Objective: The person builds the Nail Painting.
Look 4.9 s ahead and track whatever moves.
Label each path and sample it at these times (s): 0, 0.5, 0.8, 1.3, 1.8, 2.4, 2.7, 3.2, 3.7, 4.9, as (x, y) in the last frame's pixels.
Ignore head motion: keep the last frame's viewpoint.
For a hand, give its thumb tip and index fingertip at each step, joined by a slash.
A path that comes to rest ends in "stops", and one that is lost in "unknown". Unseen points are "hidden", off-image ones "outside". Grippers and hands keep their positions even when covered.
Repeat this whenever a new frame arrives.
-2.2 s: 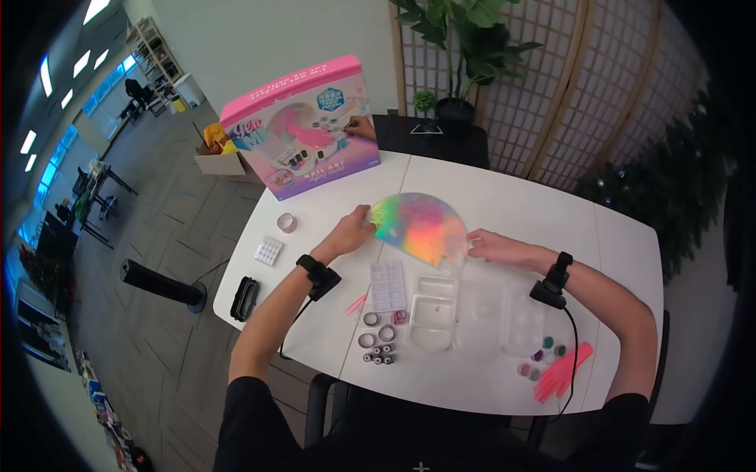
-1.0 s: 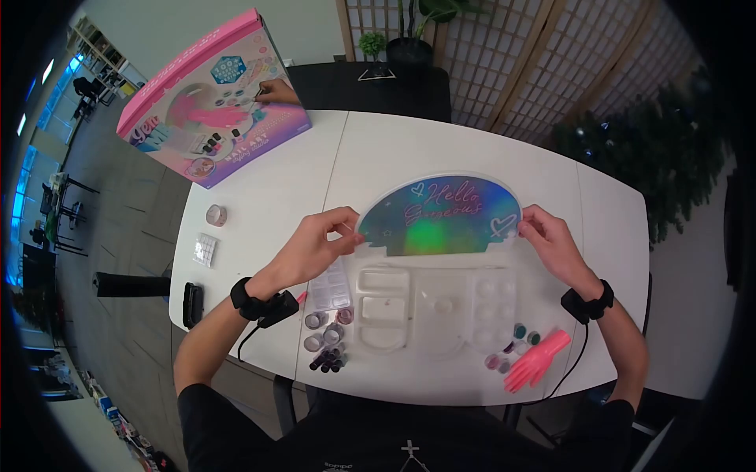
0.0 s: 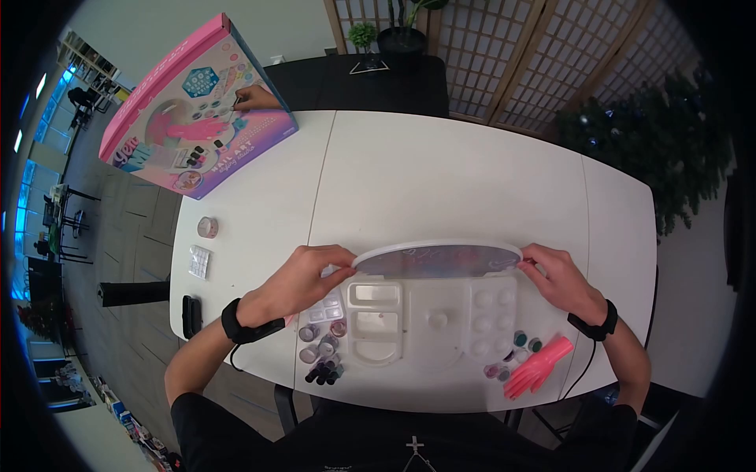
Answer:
holographic semicircular backdrop panel: (438, 260) (438, 267) (439, 284) (438, 284) (439, 284) (436, 280) (439, 296) stops
thin pink nail tools: (289, 320) (289, 320) (289, 320) (289, 320) (289, 320) (289, 320) (289, 320) (288, 310) (324, 314) (369, 292)
left hand: (350, 272)/(358, 265) (356, 287)/(361, 272) (359, 294)/(372, 277) (357, 290)/(373, 278) (359, 289)/(372, 276) (357, 285)/(360, 278) (319, 287)/(326, 277) (279, 318)/(274, 314) (312, 315)/(306, 309) (361, 287)/(351, 263)
right hand: (522, 265)/(520, 260) (520, 274)/(515, 266) (512, 285)/(501, 273) (516, 287)/(497, 275) (510, 287)/(499, 274) (509, 290)/(505, 279) (522, 312)/(521, 266) (501, 421)/(495, 394) (422, 371)/(426, 352) (395, 292)/(394, 283)

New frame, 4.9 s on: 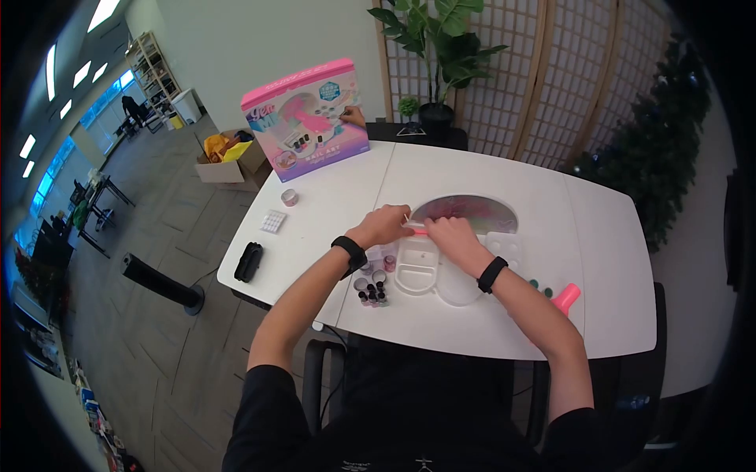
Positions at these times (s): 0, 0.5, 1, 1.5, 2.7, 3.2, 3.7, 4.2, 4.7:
clear compartment case of nail tips: (380, 251) (380, 251) (380, 251) (380, 239) (405, 203) (421, 216) (425, 219) stops
left hand: (411, 233)/(404, 220) (413, 236)/(408, 223) (389, 226)/(381, 214) (378, 241)/(356, 226) (391, 202)/(390, 191) (408, 209)/(406, 205) (411, 217)/(407, 215) (410, 219)/(401, 203) (364, 277)/(368, 273)
right hand: (436, 233)/(435, 227) (436, 232)/(439, 234) (447, 247)/(443, 246) (432, 305)/(426, 285) (433, 312)/(423, 285) stops

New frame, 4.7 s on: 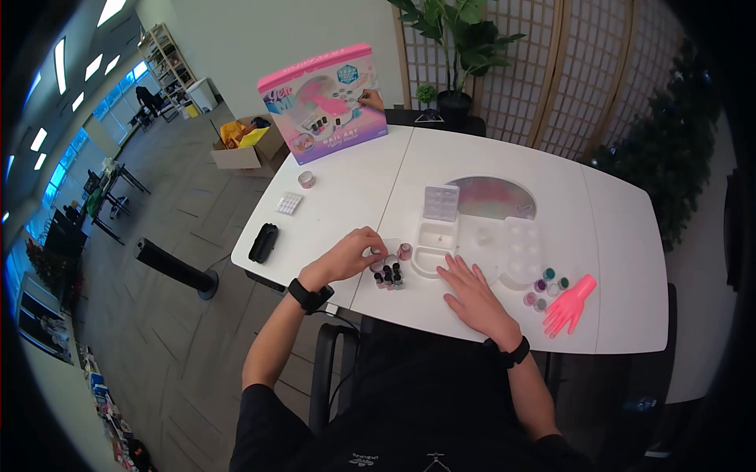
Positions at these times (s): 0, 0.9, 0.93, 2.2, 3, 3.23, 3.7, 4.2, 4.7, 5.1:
blue nail foil roll: (391, 261) (389, 244) (389, 242) (461, 288) (447, 301) (448, 302) stops
left hand: (380, 259)/(384, 255) (385, 241)/(384, 238) (386, 241)/(385, 238) (431, 301)/(430, 291) (442, 318)/(441, 309) (443, 317)/(441, 306) (444, 317)/(445, 309) stops
right hand: (448, 297)/(441, 268) (448, 295)/(442, 270) (449, 293)/(443, 269) (471, 289)/(465, 295) (453, 311)/(452, 303) (454, 310)/(453, 305) (449, 313)/(453, 307) (453, 315)/(451, 310) stops

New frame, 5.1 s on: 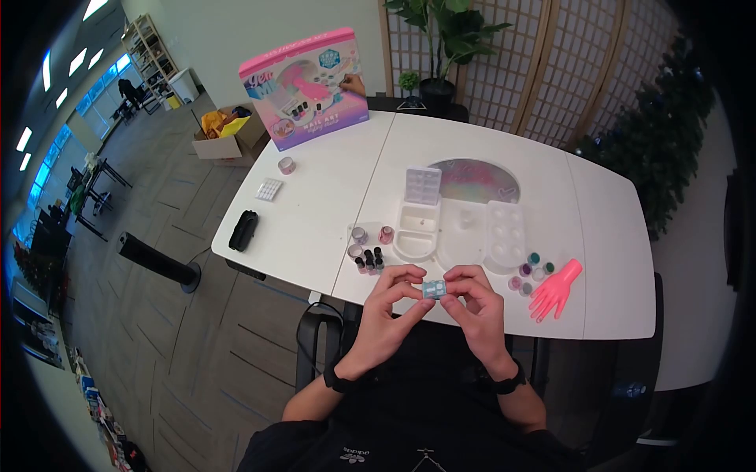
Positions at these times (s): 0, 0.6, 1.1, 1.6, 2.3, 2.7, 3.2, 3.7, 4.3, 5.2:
right hand: (440, 300)/(439, 291) (436, 303)/(440, 297) (441, 304)/(439, 296) (437, 308)/(443, 301) (443, 305)/(442, 295) (446, 304)/(451, 297) (443, 304)/(452, 301) (445, 295)/(445, 299) (437, 295)/(434, 275) (435, 284)/(427, 273)

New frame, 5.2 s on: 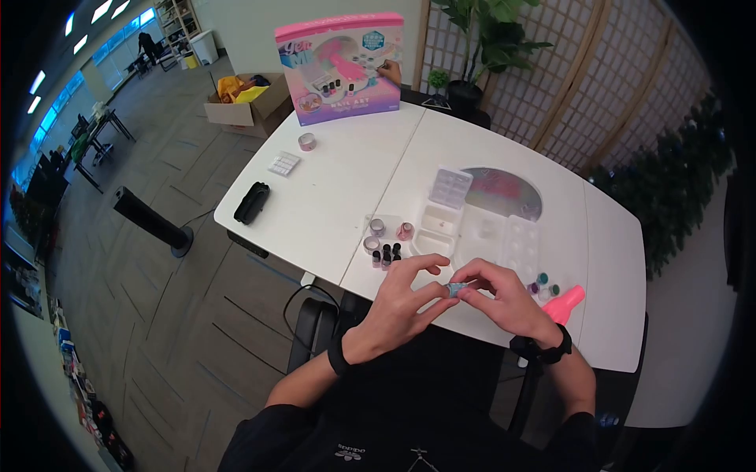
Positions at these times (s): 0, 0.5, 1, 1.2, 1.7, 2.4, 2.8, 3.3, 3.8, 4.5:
blue nail foil roll: (455, 289) (453, 288) (446, 239) (438, 224) (427, 217) (427, 218) (427, 219) (429, 218) stops
left hand: (449, 303)/(440, 297) (448, 303)/(444, 292) (430, 274)/(431, 253) (440, 296)/(440, 280) (445, 293)/(445, 269) (440, 293)/(447, 276) (376, 230)/(395, 227) (385, 227)/(402, 229) (390, 228)/(402, 228) (398, 225)/(398, 221)
right hand: (460, 292)/(453, 280) (457, 287)/(449, 281) (453, 241)/(455, 238) (444, 225)/(449, 221) (434, 220)/(436, 215) (435, 216)/(433, 215) (436, 216)/(434, 216) (439, 213)/(437, 213) (439, 216)/(435, 216) (466, 219)/(463, 216)

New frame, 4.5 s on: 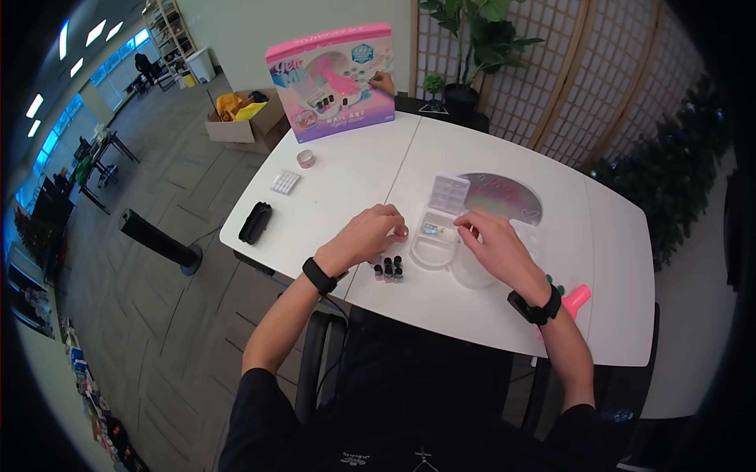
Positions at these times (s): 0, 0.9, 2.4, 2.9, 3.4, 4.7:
pink nail foil roll: (400, 234) (470, 315) (459, 320) stops
left hand: (398, 238)/(398, 234) (458, 329)/(458, 320) (449, 327)/(446, 324) (450, 325)/(456, 319) (447, 321)/(451, 313) (450, 324)/(449, 324)
right hand: (463, 230)/(460, 226) (475, 327)/(475, 322) (455, 335)/(463, 327) (459, 329)/(467, 320) (459, 331)/(466, 317) (463, 324)/(467, 322)

